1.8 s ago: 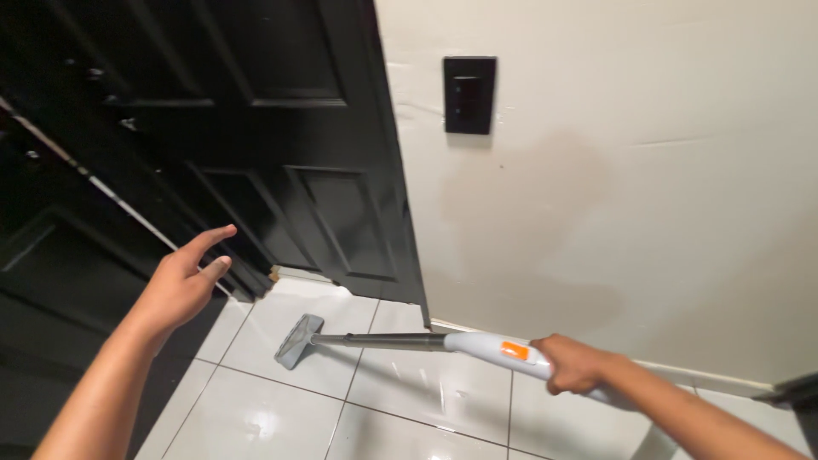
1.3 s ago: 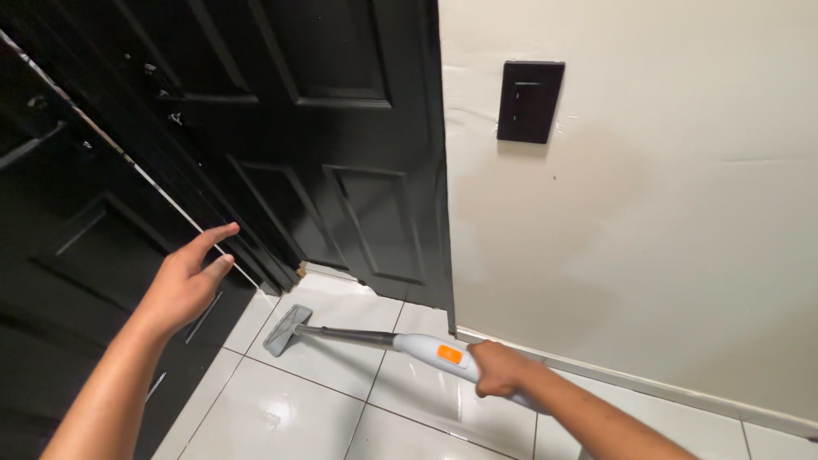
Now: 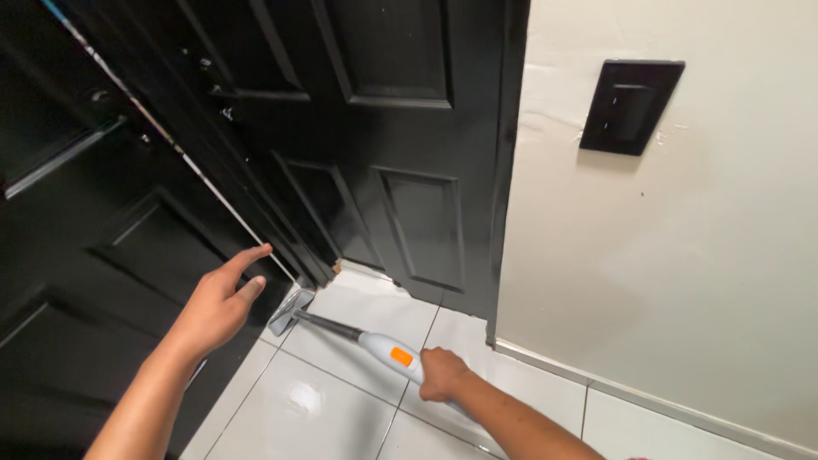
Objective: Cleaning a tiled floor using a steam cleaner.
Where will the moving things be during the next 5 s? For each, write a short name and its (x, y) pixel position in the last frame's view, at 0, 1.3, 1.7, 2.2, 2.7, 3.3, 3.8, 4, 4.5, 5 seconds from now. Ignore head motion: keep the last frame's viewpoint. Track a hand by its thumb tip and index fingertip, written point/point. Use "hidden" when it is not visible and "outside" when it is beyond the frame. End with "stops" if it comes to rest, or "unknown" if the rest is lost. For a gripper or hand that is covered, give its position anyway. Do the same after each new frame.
left hand: (262, 281)/(266, 248) (249, 287)/(252, 248) (265, 282)/(265, 247) (260, 287)/(259, 251) (286, 271)/(291, 235) (274, 300)/(278, 261) (316, 300)/(324, 263) (314, 309)/(322, 270) (335, 325)/(344, 284) (338, 346)/(347, 303)
right hand: (430, 389)/(430, 370) (419, 395)/(418, 376) (419, 408)/(420, 389) (422, 406)/(422, 390) (485, 448)/(480, 424) (497, 437)/(493, 412) (572, 445)/(563, 417) (592, 452)/(583, 425) outside outside

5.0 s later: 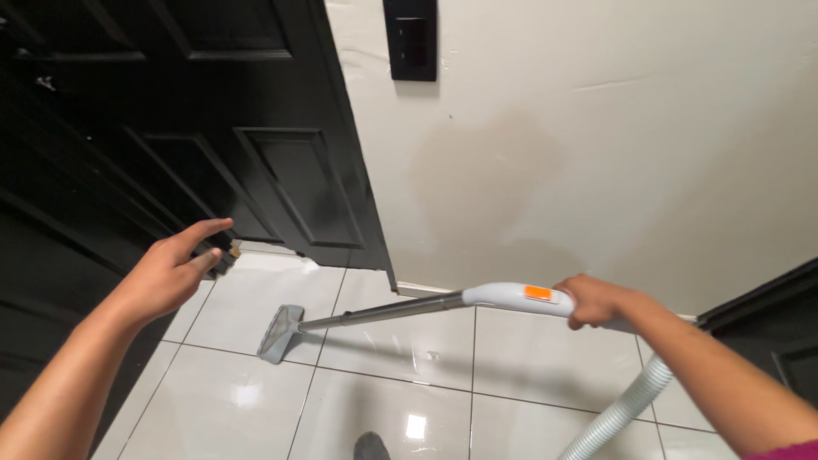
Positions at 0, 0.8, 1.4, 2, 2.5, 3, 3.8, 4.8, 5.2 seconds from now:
left hand: (220, 251)/(226, 218) (228, 231)/(232, 204) (208, 245)/(212, 218) (244, 274)/(248, 242) (320, 324)/(337, 308) (340, 324)/(354, 312) (300, 336)/(316, 322) (244, 285)/(238, 260) (142, 324)/(141, 295)
right hand: (574, 326)/(554, 308) (594, 336)/(566, 313) (465, 340)/(454, 323) (360, 353)/(363, 339) (383, 353)/(380, 335) (409, 339)/(401, 325) (370, 350)/(363, 332) (339, 372)/(337, 351) (333, 361)/(330, 344)

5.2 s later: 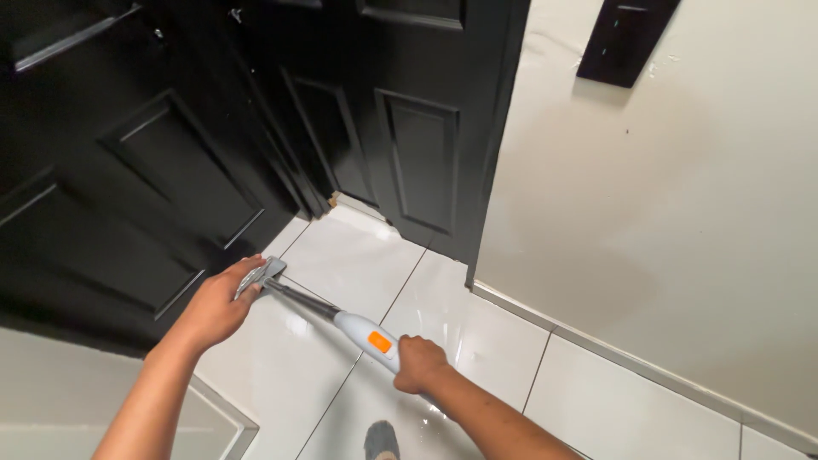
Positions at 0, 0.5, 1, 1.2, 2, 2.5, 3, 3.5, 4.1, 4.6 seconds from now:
left hand: (257, 287)/(262, 258) (258, 288)/(264, 261) (266, 315)/(273, 282) (265, 339)/(271, 304) (300, 358)/(316, 312) (270, 391)/(290, 346) (230, 384)/(252, 336) (194, 350)/(213, 307) (221, 344)/(243, 303) (225, 357)/(248, 312)
right hand: (408, 375)/(408, 355) (474, 399)/(468, 374) (558, 457)/(542, 409) outside/(598, 454) outside outside outside/(526, 446) (350, 392)/(358, 370) (335, 375)/(341, 356) (331, 409)/(340, 384)

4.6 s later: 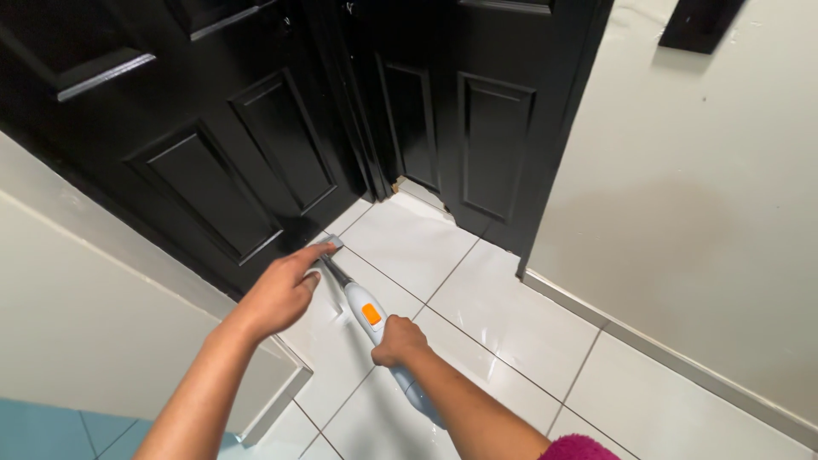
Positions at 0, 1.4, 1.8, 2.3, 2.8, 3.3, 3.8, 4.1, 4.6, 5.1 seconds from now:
left hand: (316, 276)/(334, 244) (358, 320)/(380, 284) (337, 319)/(362, 281) (298, 304)/(318, 269) (294, 299)/(314, 263) (257, 296)/(276, 263) (271, 310)/(289, 276) (278, 303)/(298, 268) (292, 305)/(315, 268) (285, 347)/(317, 300)
right hand: (385, 358)/(392, 340) outside outside/(694, 445) outside/(572, 437) (441, 425)/(444, 396) (365, 393)/(367, 374) (350, 390)/(359, 368) (384, 422)/(392, 397) outside/(469, 445) outside

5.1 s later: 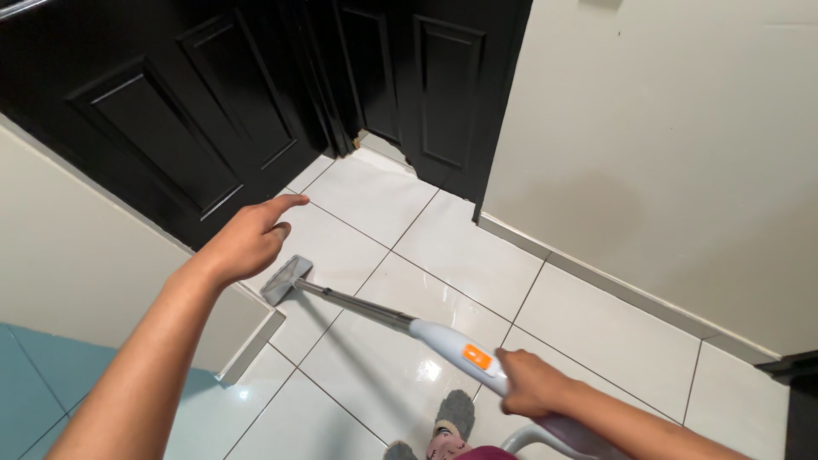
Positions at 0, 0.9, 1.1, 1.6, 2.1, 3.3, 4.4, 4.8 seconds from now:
left hand: (283, 229)/(306, 196) (297, 229)/(315, 199) (292, 225)/(309, 195) (275, 228)/(290, 199) (298, 238)/(314, 209) (314, 220)/(324, 194) (388, 217)/(408, 188) (385, 251)/(416, 223)
right hand: (508, 405)/(500, 361) (551, 414)/(539, 372) (492, 358)/(493, 338) (435, 287)/(438, 269) (600, 329)/(589, 298) (443, 284)/(447, 274) (486, 299)/(485, 291) (467, 317)/(463, 297)

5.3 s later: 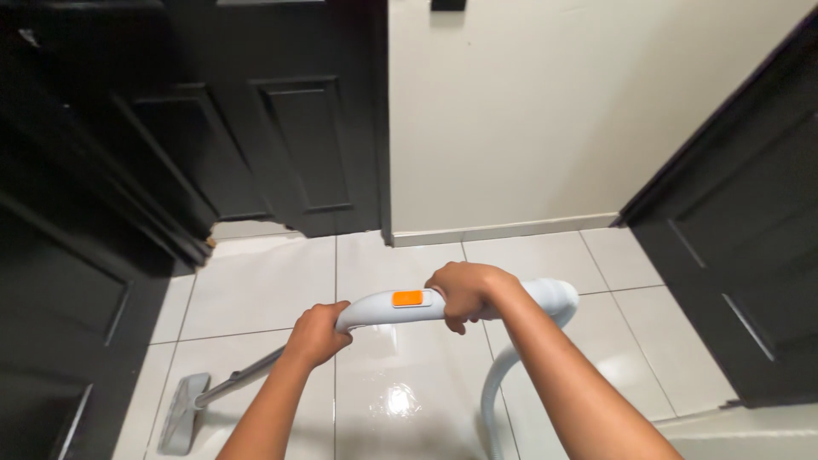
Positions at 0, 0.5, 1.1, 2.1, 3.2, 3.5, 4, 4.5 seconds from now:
left hand: (347, 341)/(354, 320) (365, 368)/(379, 344) (456, 449)/(480, 427) (382, 422)/(400, 412) (317, 381)/(342, 358) (294, 359)/(291, 318) (230, 429)/(225, 372) outside
right hand: (466, 331)/(446, 316) (512, 410)/(494, 380) outside outside outside outside outside outside

